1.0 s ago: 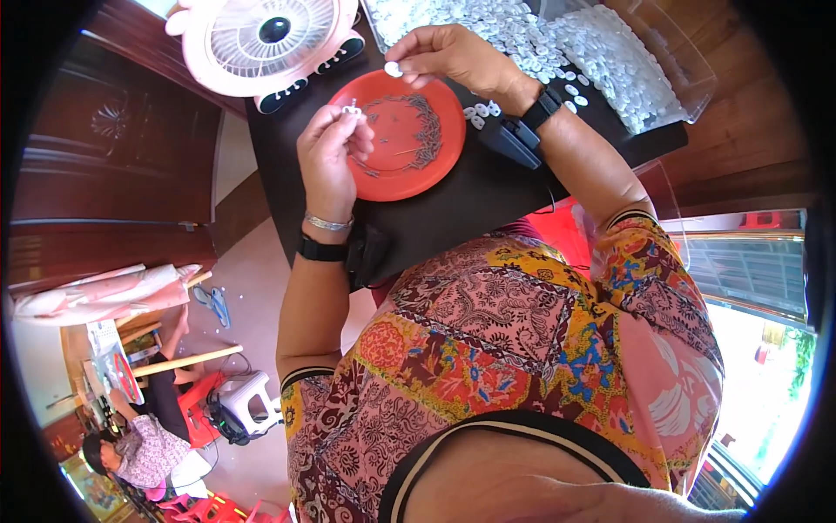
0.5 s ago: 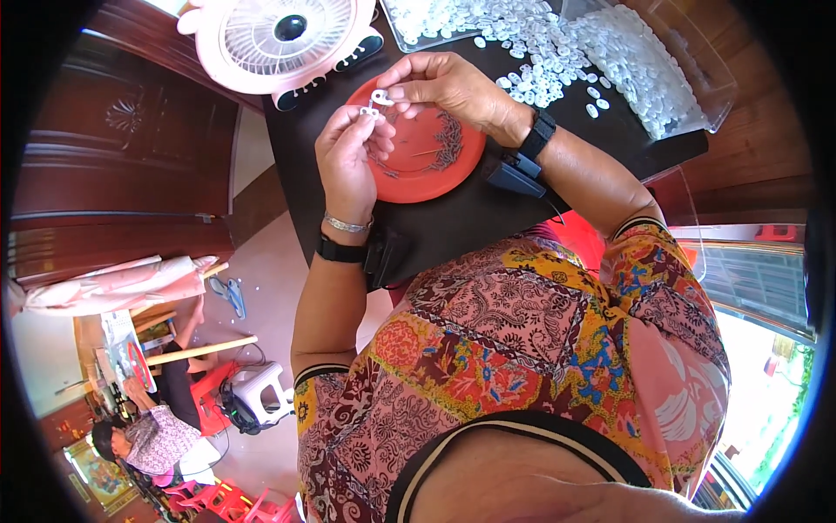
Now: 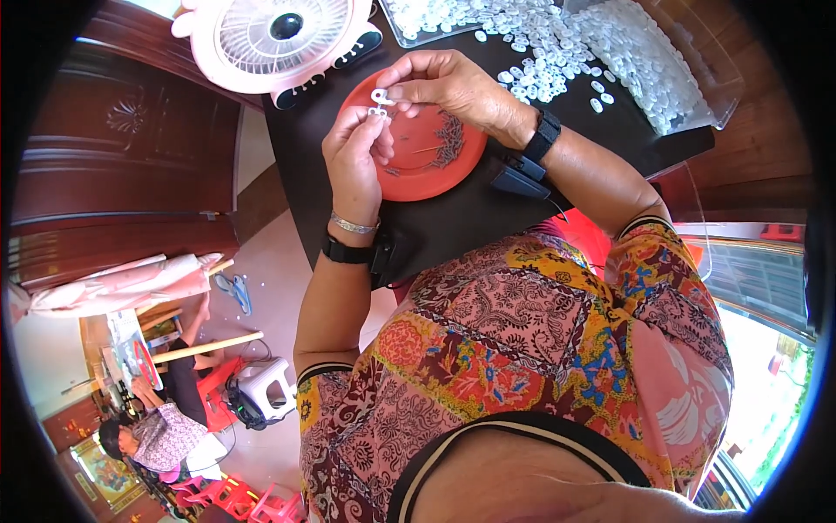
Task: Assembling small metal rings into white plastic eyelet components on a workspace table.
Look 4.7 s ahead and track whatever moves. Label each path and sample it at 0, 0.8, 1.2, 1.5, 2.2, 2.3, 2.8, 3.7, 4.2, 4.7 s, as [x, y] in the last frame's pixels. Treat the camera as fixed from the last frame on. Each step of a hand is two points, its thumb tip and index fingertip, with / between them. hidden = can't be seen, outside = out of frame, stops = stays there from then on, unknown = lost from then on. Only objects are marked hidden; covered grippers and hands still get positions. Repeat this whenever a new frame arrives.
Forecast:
white plastic eyelet base with metal pins: [378, 112] [380, 114] [382, 113] [376, 112] [381, 117] [384, 116] [386, 122] [408, 60] hidden hidden
white oval plastic eyelet cap: [381, 97] [383, 97] [379, 105] [378, 106] [382, 112] [385, 111] [388, 118] [408, 57] hidden hidden
right hand: [391, 92]/[380, 90] [392, 94]/[382, 92] [391, 103]/[380, 99] [388, 118]/[377, 106] [392, 130]/[378, 106] [391, 128]/[378, 104] [391, 136]/[384, 118] [411, 79]/[406, 46] outside [498, 82]/[494, 74]

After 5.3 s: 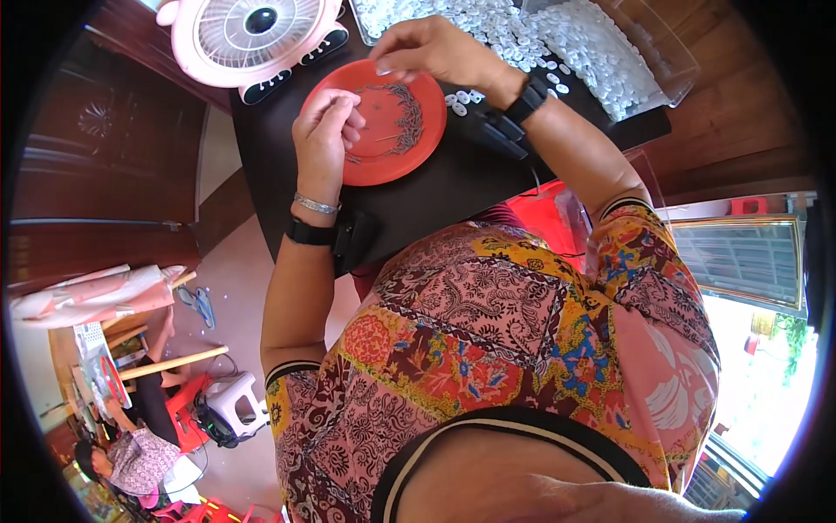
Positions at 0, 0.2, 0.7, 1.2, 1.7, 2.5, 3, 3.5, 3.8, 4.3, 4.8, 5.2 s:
white plastic eyelet base: [383, 71] [340, 92] [330, 93] [301, 93] [295, 94] [294, 94] [306, 94] [307, 97] [308, 96] [315, 93] [352, 101] [357, 107]
left hand: [342, 96]/[356, 104] [339, 97]/[357, 102] [326, 95]/[343, 100] [297, 96]/[310, 102] [295, 96]/[305, 104] [294, 95]/[303, 101] [304, 94]/[315, 103] [307, 97]/[317, 107] [307, 97]/[318, 106] [314, 94]/[326, 101] [350, 103]/[359, 116] [352, 108]/[363, 122]
right hand: [383, 64]/[376, 61] [343, 84]/[338, 81] [344, 91]/[341, 88] [372, 101]/[363, 95] [367, 86]/[364, 80] [386, 125]/[381, 120] [390, 122]/[384, 117] [387, 114]/[379, 111] [393, 130]/[383, 126] [381, 113]/[367, 105] [368, 74]/[362, 79] [361, 94]/[362, 103]

